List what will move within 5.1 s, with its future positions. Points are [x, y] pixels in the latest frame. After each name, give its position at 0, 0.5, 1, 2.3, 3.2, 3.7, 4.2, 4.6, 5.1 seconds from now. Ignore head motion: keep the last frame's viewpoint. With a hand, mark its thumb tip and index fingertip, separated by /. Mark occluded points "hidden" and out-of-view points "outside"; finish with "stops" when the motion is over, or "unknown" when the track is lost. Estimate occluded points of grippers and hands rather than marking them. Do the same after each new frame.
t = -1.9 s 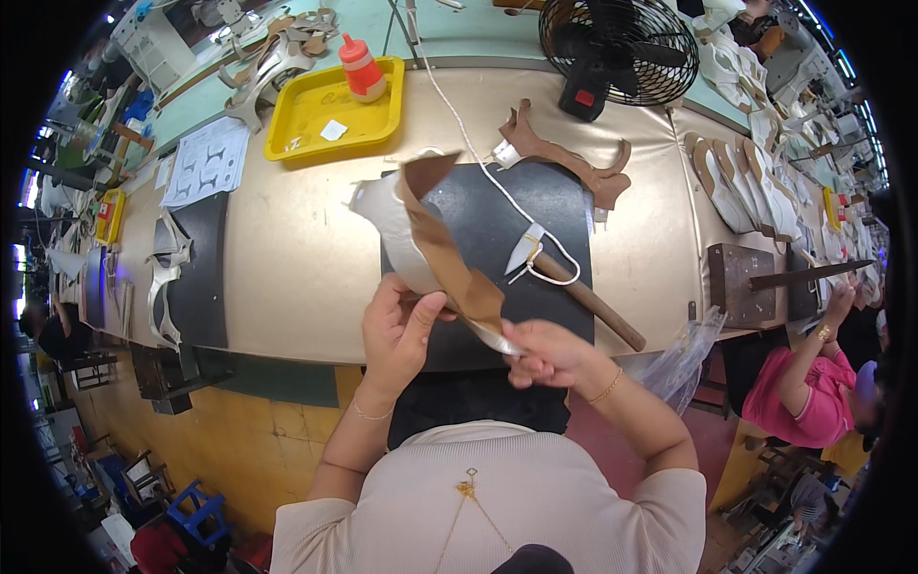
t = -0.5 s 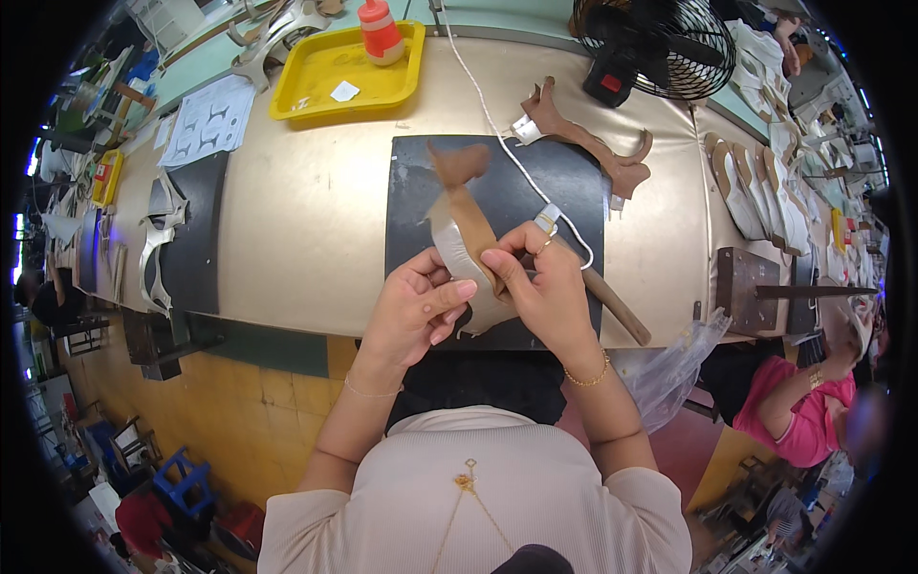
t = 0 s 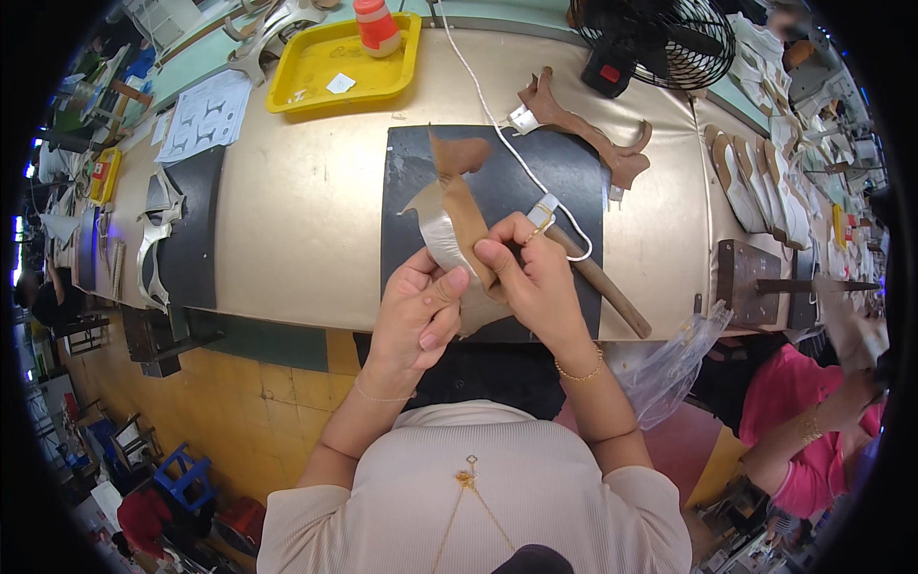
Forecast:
white shoe upper with tan lining: [462, 244] [453, 231] [458, 240] [472, 290] [470, 292] [464, 293] [462, 289] [466, 290] [472, 289]
left hand: [458, 269]/[467, 249] [454, 247]/[454, 231] [452, 256]/[461, 248] [455, 324]/[457, 293] [463, 302]/[465, 301] [457, 295]/[452, 288] [453, 286]/[445, 275] [452, 286]/[445, 265] [453, 294]/[450, 269]
right hand: [474, 246]/[485, 253] [491, 259]/[510, 219] [470, 244]/[478, 247] [481, 310]/[483, 294] [475, 302]/[479, 291] [475, 294]/[483, 289] [489, 295]/[486, 284] [474, 285]/[490, 272] [473, 343]/[460, 319]

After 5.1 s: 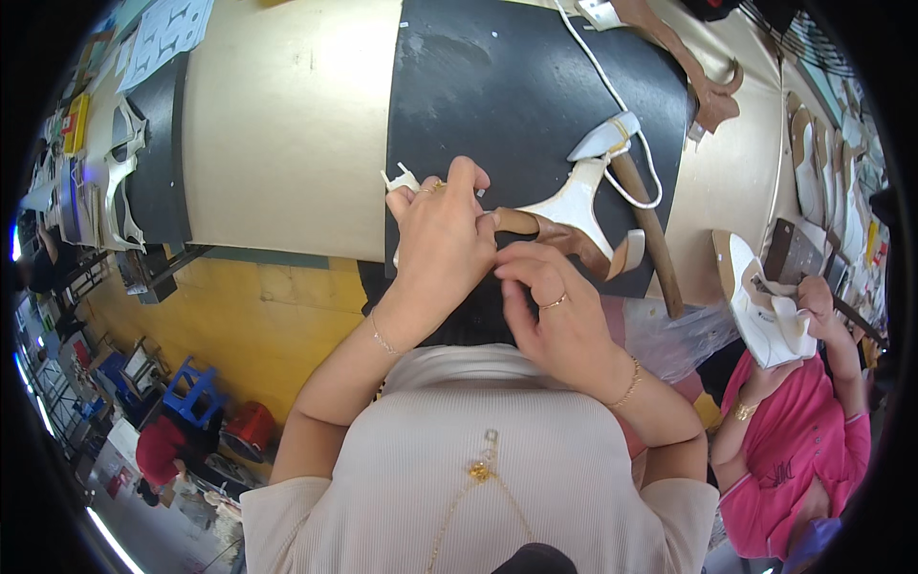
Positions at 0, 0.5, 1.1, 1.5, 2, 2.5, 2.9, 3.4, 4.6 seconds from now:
white shoe upper with tan lining: [508, 221] [505, 215] [492, 222] [497, 223] [499, 219] [492, 210] [488, 209] [491, 208] [481, 214]
left hand: [480, 219]/[480, 189] [471, 229]/[482, 199] [473, 239]/[464, 226] [473, 230]/[466, 225] [470, 225]/[464, 199] [470, 215]/[467, 186] [478, 210]/[466, 163] [467, 207]/[465, 165] [454, 223]/[422, 218]
right hand: [505, 294]/[492, 267] [515, 268]/[500, 227] [513, 278]/[497, 232] [506, 284]/[493, 235] [507, 282]/[494, 232] [507, 270]/[493, 224] [509, 263]/[496, 217] [491, 264]/[489, 216] [496, 258]/[487, 207]

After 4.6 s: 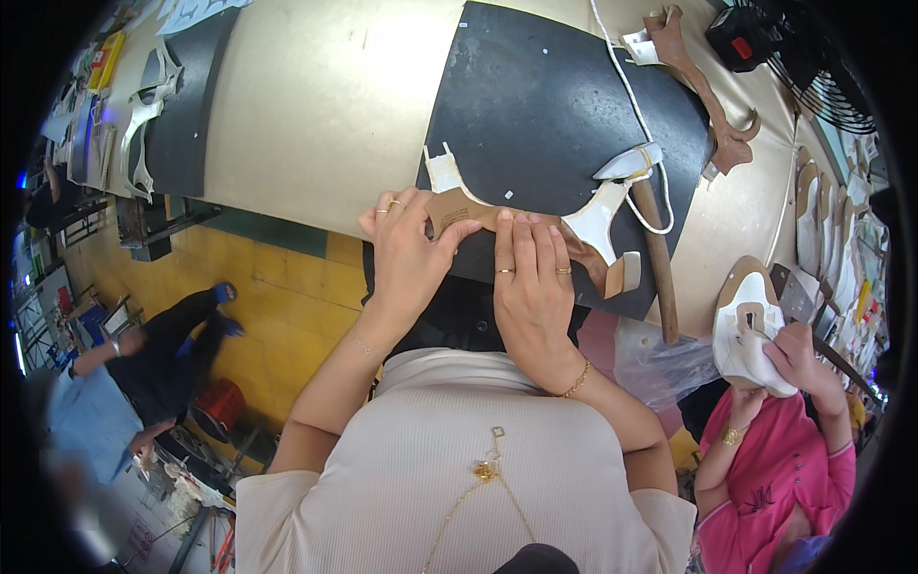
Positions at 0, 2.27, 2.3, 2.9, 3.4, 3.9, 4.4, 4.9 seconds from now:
left hand: [474, 223]/[443, 213] [466, 189]/[443, 177] [465, 189]/[442, 176] [470, 179]/[420, 139] [445, 208]/[410, 202] [448, 204]/[422, 211] [444, 205]/[418, 212] [431, 209]/[403, 203]
right hand: [508, 263]/[510, 212] [457, 272]/[469, 216] [457, 271]/[469, 215] [458, 260]/[471, 206] [471, 256]/[472, 205] [481, 243]/[466, 192] [454, 264]/[462, 196] [445, 264]/[460, 196]

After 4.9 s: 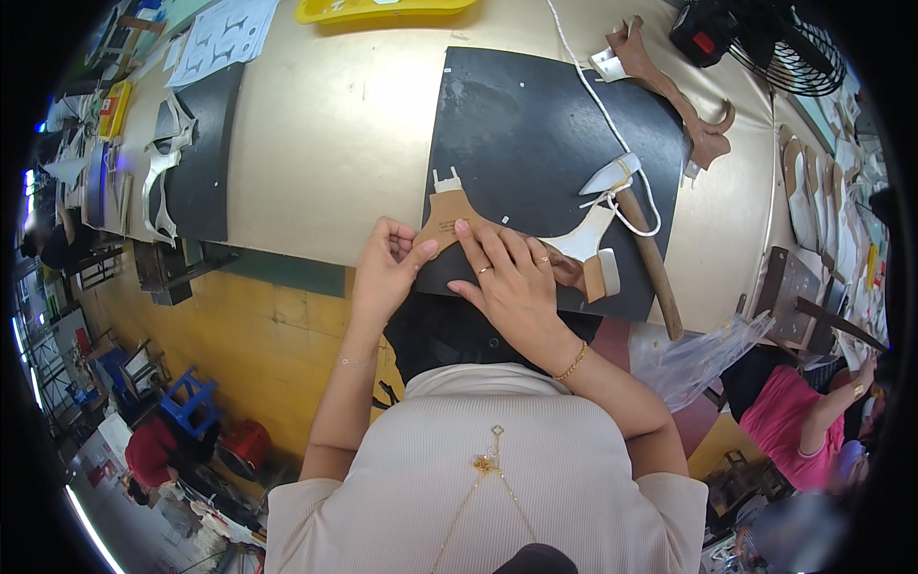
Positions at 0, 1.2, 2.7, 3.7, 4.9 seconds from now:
white shoe upper with tan lining: [509, 240] [505, 242] [522, 244] [510, 256] [504, 266]
left hand: [439, 240]/[413, 237] [437, 261]/[430, 239] [530, 276]/[545, 249] [516, 313]/[527, 271] [502, 316]/[524, 282]
right hand: [456, 289]/[463, 225] [499, 276]/[511, 210] [596, 271]/[601, 267] [556, 278]/[569, 249] [536, 282]/[546, 280]

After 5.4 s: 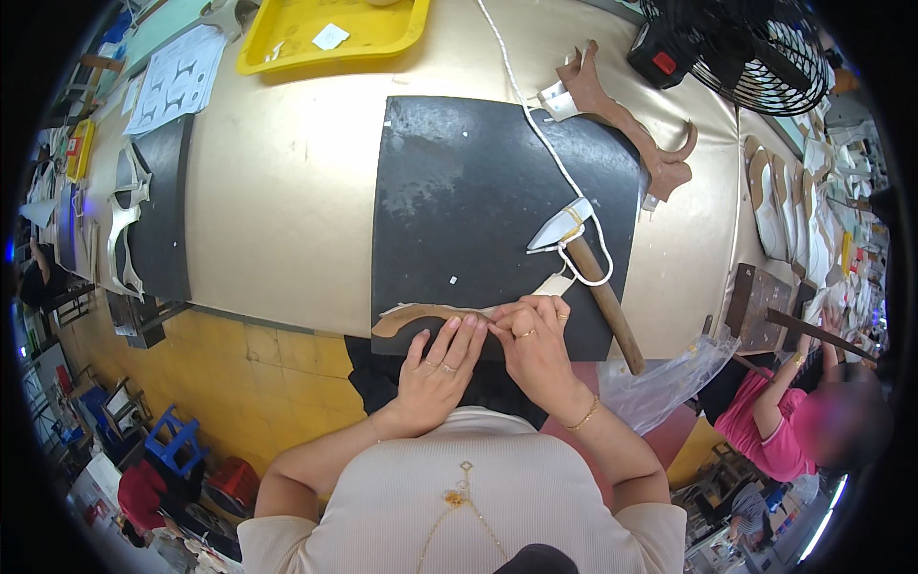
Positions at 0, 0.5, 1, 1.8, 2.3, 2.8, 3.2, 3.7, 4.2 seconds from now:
white shoe upper with tan lining: [458, 314] [462, 308] [463, 304] [468, 303] [468, 303] [451, 302] [428, 301] stops
left hand: [462, 360]/[479, 326] [472, 355]/[480, 318] [470, 352]/[484, 313] [478, 349]/[489, 308] [478, 352]/[501, 310] [483, 353]/[493, 309] [463, 350]/[470, 304] stops
right hand: [494, 328]/[501, 323] [495, 318]/[504, 315] [495, 308]/[507, 301] [518, 316]/[529, 299] [521, 308]/[536, 309] [503, 299]/[517, 299] [499, 359]/[519, 327] [495, 334]/[516, 321] [507, 309]/[517, 312]

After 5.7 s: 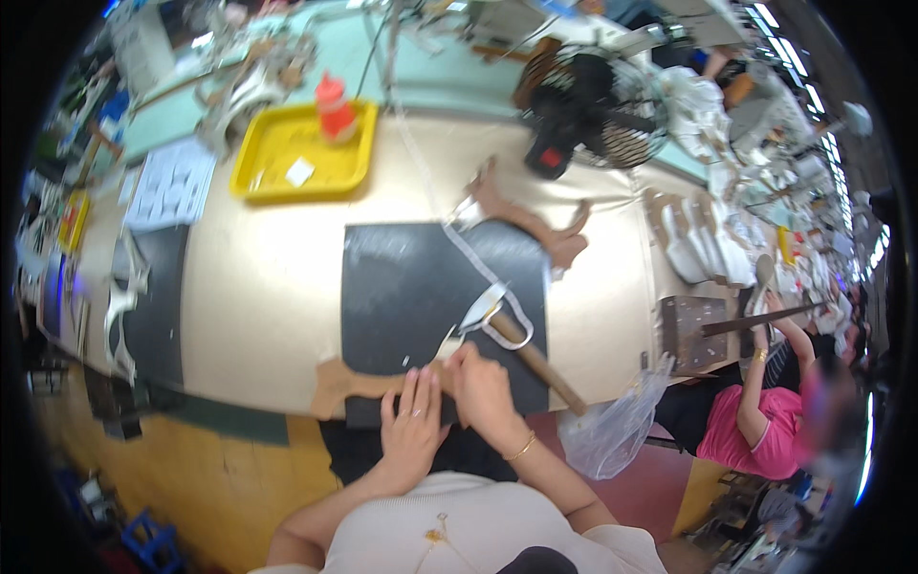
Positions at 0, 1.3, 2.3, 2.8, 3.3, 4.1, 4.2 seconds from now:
white shoe upper with tan lining: [393, 385] [377, 384] [381, 386] [376, 404] [374, 401] [384, 396] [384, 397]
left hand: [442, 430]/[435, 378] [420, 418]/[421, 373] [437, 414]/[443, 374] [433, 425]/[426, 370] [426, 425]/[427, 380] [440, 423]/[435, 371] [440, 423]/[438, 372]
right hand: [447, 359]/[461, 359] [436, 383]/[447, 381] [449, 375]/[458, 377] [437, 423]/[450, 385] [460, 422]/[465, 405] [479, 406]/[479, 399] [483, 404]/[481, 397]

